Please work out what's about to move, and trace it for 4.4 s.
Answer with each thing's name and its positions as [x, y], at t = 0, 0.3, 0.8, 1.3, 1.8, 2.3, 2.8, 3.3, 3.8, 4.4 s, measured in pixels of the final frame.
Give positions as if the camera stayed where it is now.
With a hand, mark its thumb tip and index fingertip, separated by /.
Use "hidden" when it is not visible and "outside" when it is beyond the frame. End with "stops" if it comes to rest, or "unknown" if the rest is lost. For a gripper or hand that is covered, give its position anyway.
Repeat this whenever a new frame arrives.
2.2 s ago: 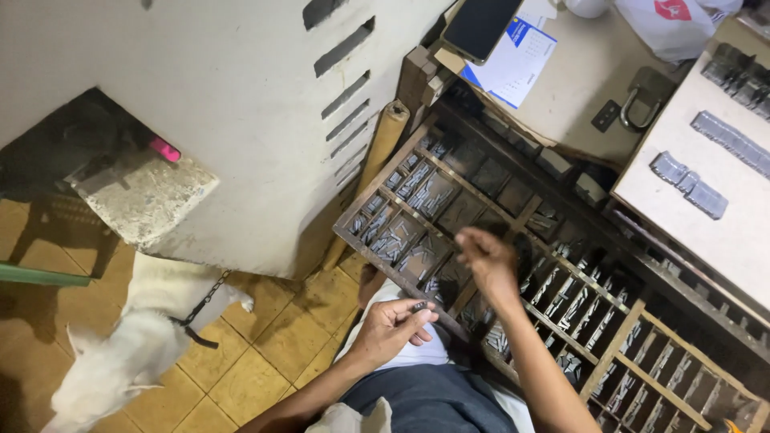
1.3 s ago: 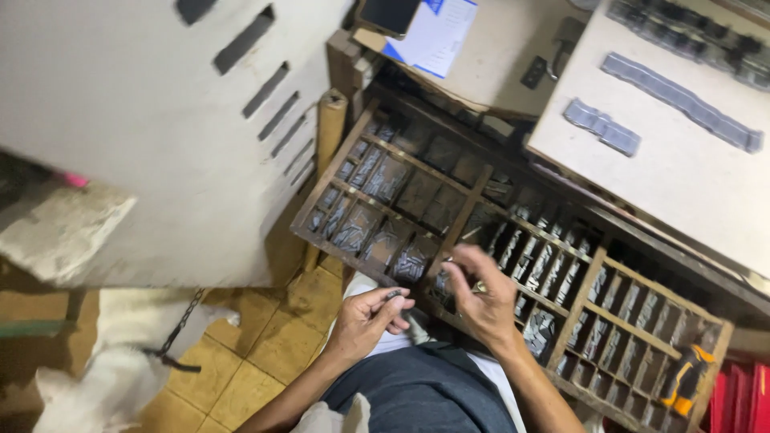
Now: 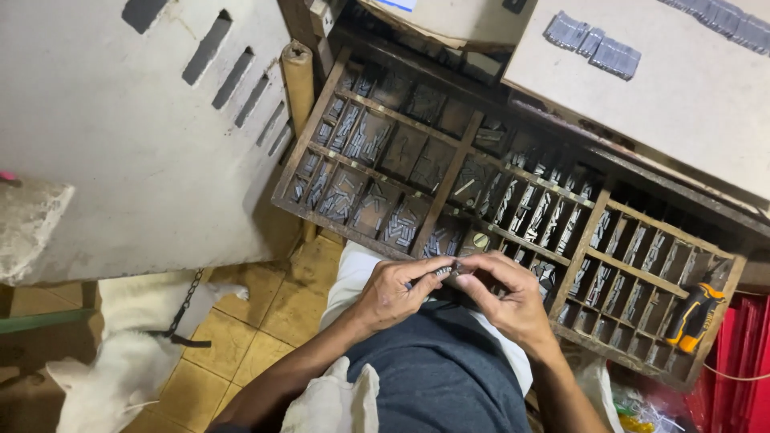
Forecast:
small row of metal type pieces: [444, 272] [443, 274] [408, 259] [385, 261] [376, 254] [402, 261] [401, 261] [385, 253] [387, 254] [398, 259]
left hand: [438, 268]/[455, 254] [437, 271]/[454, 255] [418, 263]/[425, 255] [390, 266]/[399, 253] [385, 255]/[393, 241] [404, 261]/[412, 240] [400, 268]/[412, 244] [389, 258]/[396, 240] [391, 258]/[401, 236] [405, 267]/[409, 238]
right hand: [455, 279]/[456, 263] [444, 280]/[447, 265] [451, 247]/[448, 244] [393, 144]/[402, 131] [364, 178]/[359, 178] [408, 268]/[404, 252] [424, 254]/[420, 249] [418, 232]/[418, 225] [425, 189]/[426, 179] [398, 264]/[396, 255]

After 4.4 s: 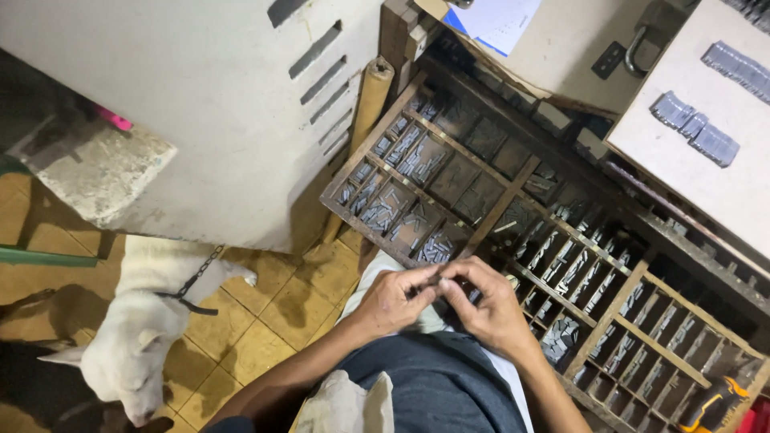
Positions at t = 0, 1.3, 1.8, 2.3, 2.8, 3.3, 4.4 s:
wide block of metal type pieces: [715, 144] [715, 144] [727, 146] [759, 180] [662, 258] [503, 299] [442, 287]
left hand: [440, 289]/[449, 262] [417, 269]/[425, 254] [413, 262]/[421, 247] [423, 264]/[429, 245] [615, 255]/[664, 234] [498, 304]/[510, 287] [446, 294]/[452, 284]
right hand: [436, 286]/[436, 276] [505, 278]/[499, 270] [692, 155]/[705, 131] [739, 196]/[761, 153] [638, 279]/[658, 276] [512, 311]/[515, 295] [561, 234]/[559, 224]

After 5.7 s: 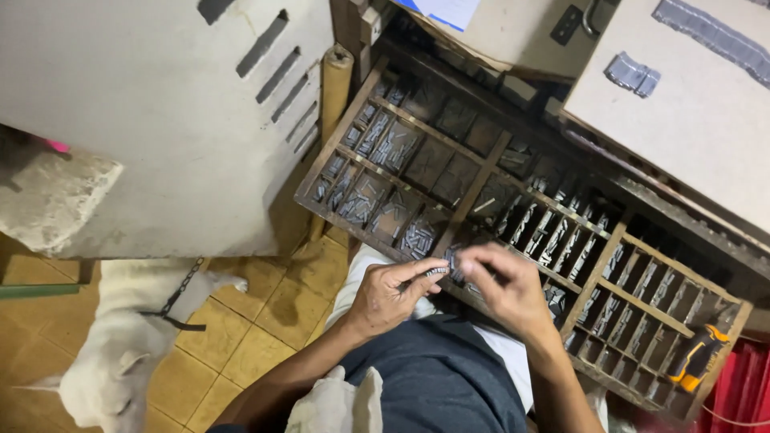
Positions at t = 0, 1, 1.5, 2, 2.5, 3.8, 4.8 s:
wide block of metal type pieces: [437, 271] [412, 265] [404, 259] [402, 252] [400, 251] [434, 268] [394, 255]
left hand: [435, 276]/[445, 263] [417, 272]/[423, 259] [407, 263]/[411, 253] [407, 258]/[414, 249] [408, 257]/[414, 246] [434, 268]/[445, 249] [400, 258]/[409, 248]
right hand: [458, 267]/[451, 259] [488, 280]/[486, 273] [484, 271]/[490, 255] [411, 120]/[413, 118] [441, 221]/[462, 188] [442, 279]/[442, 263] [421, 200]/[420, 197]

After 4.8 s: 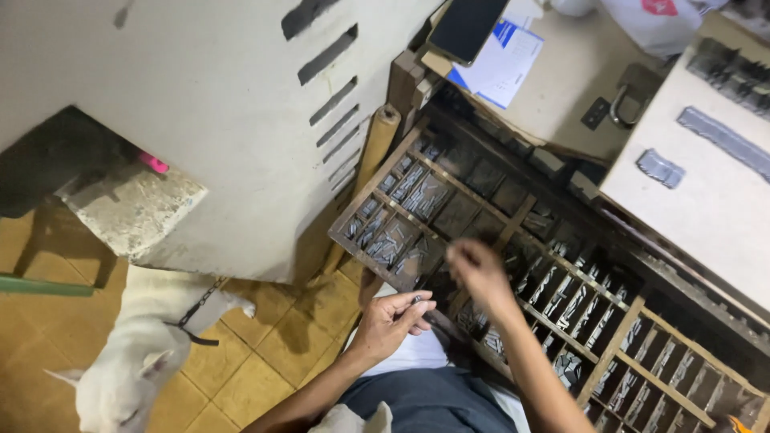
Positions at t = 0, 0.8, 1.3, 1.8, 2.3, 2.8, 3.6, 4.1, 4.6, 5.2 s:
wide block of metal type pieces: [419, 300] [429, 301] [431, 307] [453, 317] [488, 331] [493, 340] [455, 330] [448, 318] hidden hidden
left hand: [425, 304]/[432, 294] [439, 308]/[444, 295] [436, 314]/[445, 311] [461, 327]/[467, 314] [489, 334]/[503, 322] [486, 340]/[504, 324] [456, 338]/[470, 321] [450, 323]/[460, 299] [457, 335]/[474, 315] [384, 256]/[385, 233]
right hand: [449, 251]/[447, 247] [477, 296]/[496, 270] [512, 340]/[509, 335] [572, 301]/[566, 294] [519, 334]/[518, 324] [493, 344]/[495, 330] [462, 298]/[459, 289] [424, 240]/[420, 229] [468, 340]/[466, 325] [542, 283]/[558, 267]

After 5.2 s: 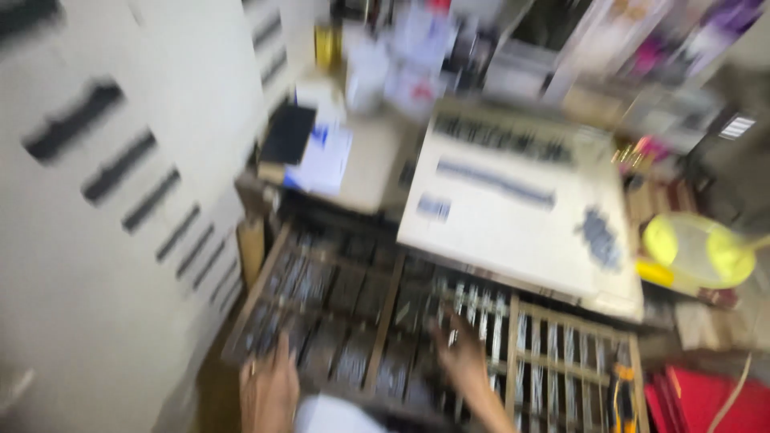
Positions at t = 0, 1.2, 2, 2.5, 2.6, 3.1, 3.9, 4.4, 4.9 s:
small stack of metal type pieces: [436, 208] [455, 224] [461, 222] [462, 224] [464, 225] [488, 217] [433, 375] [433, 382] [436, 389]
left hand: [292, 359]/[286, 336] [317, 357]/[308, 330] [360, 288]/[356, 264] [390, 301]/[389, 272] [389, 302]/[389, 273] [415, 301]/[420, 272] [430, 380]/[432, 368] [438, 388]/[440, 377] [438, 385]/[444, 383]
right hand: [432, 323]/[442, 303] [442, 238]/[460, 191] [467, 233]/[445, 218] [466, 237]/[453, 225] [469, 235]/[454, 227] [486, 237]/[465, 212] [439, 400]/[438, 368] [436, 405]/[433, 377] [435, 410]/[436, 372]

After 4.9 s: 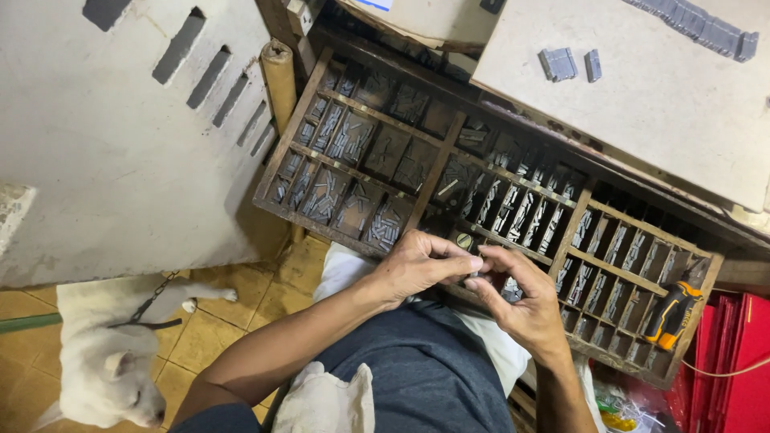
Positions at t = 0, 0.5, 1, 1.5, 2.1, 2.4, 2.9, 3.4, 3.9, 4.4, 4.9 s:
small stack of metal type pieces: [476, 267] [478, 271] [477, 272] [476, 274] [474, 273] [472, 275] [469, 278] [467, 278] [460, 274] [459, 273] [454, 266]
left hand: [479, 264]/[485, 262] [479, 280]/[478, 272] [479, 281]/[478, 278] [478, 283]/[474, 284] [471, 285]/[473, 266] [466, 281]/[472, 265] [465, 278]/[469, 264] [464, 282]/[470, 267] [462, 283]/[459, 277] [459, 281]/[458, 279] [459, 273]/[461, 276]
right hand: [469, 286]/[479, 250] [475, 288]/[488, 258] [473, 289]/[482, 262] [472, 291]/[484, 261] [479, 289]/[485, 274] [479, 288]/[477, 278] [476, 288]/[475, 281] [473, 289]/[472, 282] [469, 289]/[466, 277] [470, 284]/[468, 269] [459, 289]/[459, 265]

